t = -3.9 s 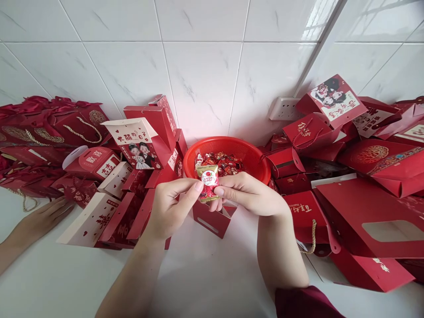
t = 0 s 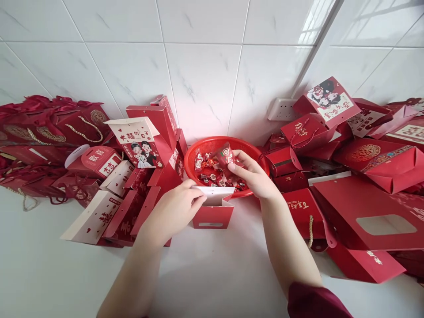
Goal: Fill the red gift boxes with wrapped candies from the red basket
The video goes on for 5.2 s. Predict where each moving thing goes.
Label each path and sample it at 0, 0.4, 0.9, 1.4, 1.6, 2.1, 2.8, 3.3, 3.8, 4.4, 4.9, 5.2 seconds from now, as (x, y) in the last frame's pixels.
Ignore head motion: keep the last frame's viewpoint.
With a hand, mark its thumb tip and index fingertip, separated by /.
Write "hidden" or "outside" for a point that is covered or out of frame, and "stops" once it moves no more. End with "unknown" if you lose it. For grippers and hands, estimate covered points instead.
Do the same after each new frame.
dark red patterned candy packet: (225, 158) (223, 178) (219, 183) (217, 184) (217, 184) (219, 183) (218, 174) (212, 177) (215, 172) (221, 175) (209, 193) (212, 193)
left hand: (203, 193)/(205, 203) (211, 187)/(208, 197) (217, 193)/(223, 185) (213, 188)/(221, 180) (212, 189)/(220, 181) (203, 183)/(203, 209) (200, 174)/(201, 197) (219, 189)/(216, 206) (213, 178)/(213, 178) (210, 190)/(212, 184) (208, 201)/(202, 199) (208, 199)/(200, 197)
right hand: (230, 163)/(225, 159) (228, 175)/(226, 186) (228, 167)/(219, 183) (231, 165)/(211, 175) (232, 166)/(212, 175) (234, 160)/(213, 169) (235, 169)/(216, 157) (220, 182)/(216, 175) (220, 177)/(217, 169) (225, 180)/(225, 176) (216, 192)/(215, 198) (219, 191)/(214, 192)

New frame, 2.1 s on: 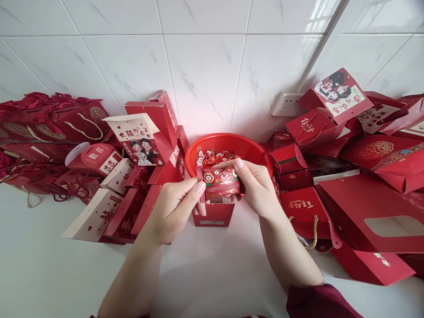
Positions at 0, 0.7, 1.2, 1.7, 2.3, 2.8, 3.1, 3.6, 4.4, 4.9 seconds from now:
red gift box with oval window: (214, 212) (214, 212) (214, 212) (214, 212) (213, 208) (215, 211) (215, 213) (216, 217) (224, 219) (223, 221)
dark red patterned candy packet: (220, 183) (219, 173) (213, 176) (216, 172) (222, 174) (210, 192) (213, 192) hidden hidden hidden
left hand: (203, 183)/(203, 210) (200, 173)/(201, 198) (220, 189)/(217, 206) (214, 178)/(214, 177) (210, 190)/(213, 183) (209, 201)/(203, 199) (209, 199)/(201, 196) (211, 199)/(206, 195) (219, 209)/(219, 196) (221, 209)/(222, 207)
right hand: (237, 159)/(214, 168) (237, 169)/(217, 156) (221, 182)/(217, 175) (221, 177)/(218, 168) (227, 179)/(226, 176) (217, 192)/(216, 197) (220, 191)/(215, 191) (231, 192)/(220, 193) (246, 216)/(233, 207) (242, 220)/(233, 216)

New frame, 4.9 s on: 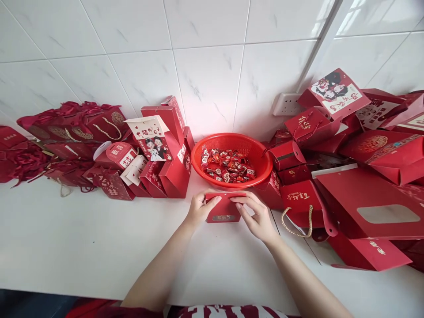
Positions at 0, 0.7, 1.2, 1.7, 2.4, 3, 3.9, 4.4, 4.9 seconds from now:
red gift box with oval window: (223, 207) (129, 205) (130, 196) stops
red gift box with oval window: (366, 201) (366, 201) (366, 201) (366, 201) (399, 199) (222, 201) (230, 217) (231, 215) (234, 224)
left hand: (221, 196)/(223, 195) (118, 207)/(113, 209) (131, 204)/(85, 200) (229, 209)/(237, 205) (230, 212)/(236, 200) (205, 203)/(211, 187) (216, 214)/(220, 209) (219, 208)/(221, 214) (219, 238)/(217, 230)
right hand: (239, 206)/(232, 201) (236, 214)/(229, 207) (242, 209)/(235, 206) (367, 202)/outside (416, 241)/outside (244, 246)/(252, 195) (242, 219)/(235, 208) (240, 210)/(236, 209) (255, 235)/(231, 213)

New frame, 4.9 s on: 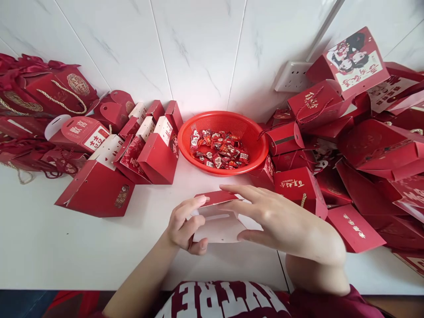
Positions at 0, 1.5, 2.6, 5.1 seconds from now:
red gift box with oval window: (222, 218) (215, 191) (219, 189) (227, 198)
left hand: (205, 238)/(203, 226) (207, 193)/(209, 193) (211, 189)/(216, 188) (215, 197)/(223, 203)
right hand: (244, 229)/(220, 208) (218, 168)/(211, 161) (232, 147)/(229, 144) (226, 144)/(227, 142)

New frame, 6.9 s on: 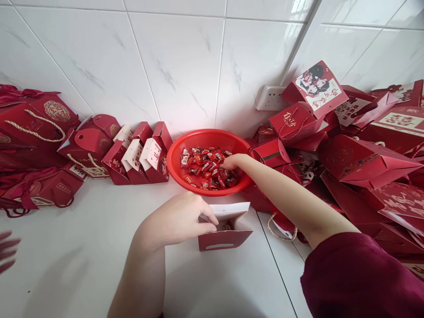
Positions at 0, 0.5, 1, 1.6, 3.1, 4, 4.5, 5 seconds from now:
red gift box with oval window: (224, 228) (223, 228) (222, 227) (222, 225) (205, 218) (208, 223) (207, 226) (204, 224)
left hand: (212, 227)/(221, 234) (211, 227)/(222, 231) (210, 226)/(220, 229) (210, 226)/(220, 229) (195, 218)/(204, 208) (207, 225)/(212, 226) (198, 219)/(211, 219) (195, 218)/(211, 214)

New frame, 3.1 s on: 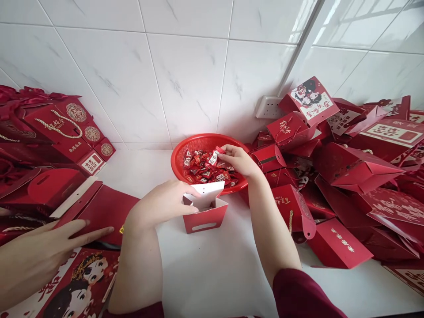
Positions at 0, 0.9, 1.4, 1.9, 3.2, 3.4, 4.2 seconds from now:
left hand: (196, 209)/(204, 202) (207, 214)/(211, 217) (199, 209)/(211, 211) (196, 209)/(211, 207) (196, 209)/(213, 206) (196, 208)/(211, 207) (195, 197)/(185, 217)
right hand: (217, 154)/(218, 155) (243, 177)/(235, 177) (204, 152)/(204, 152) unknown

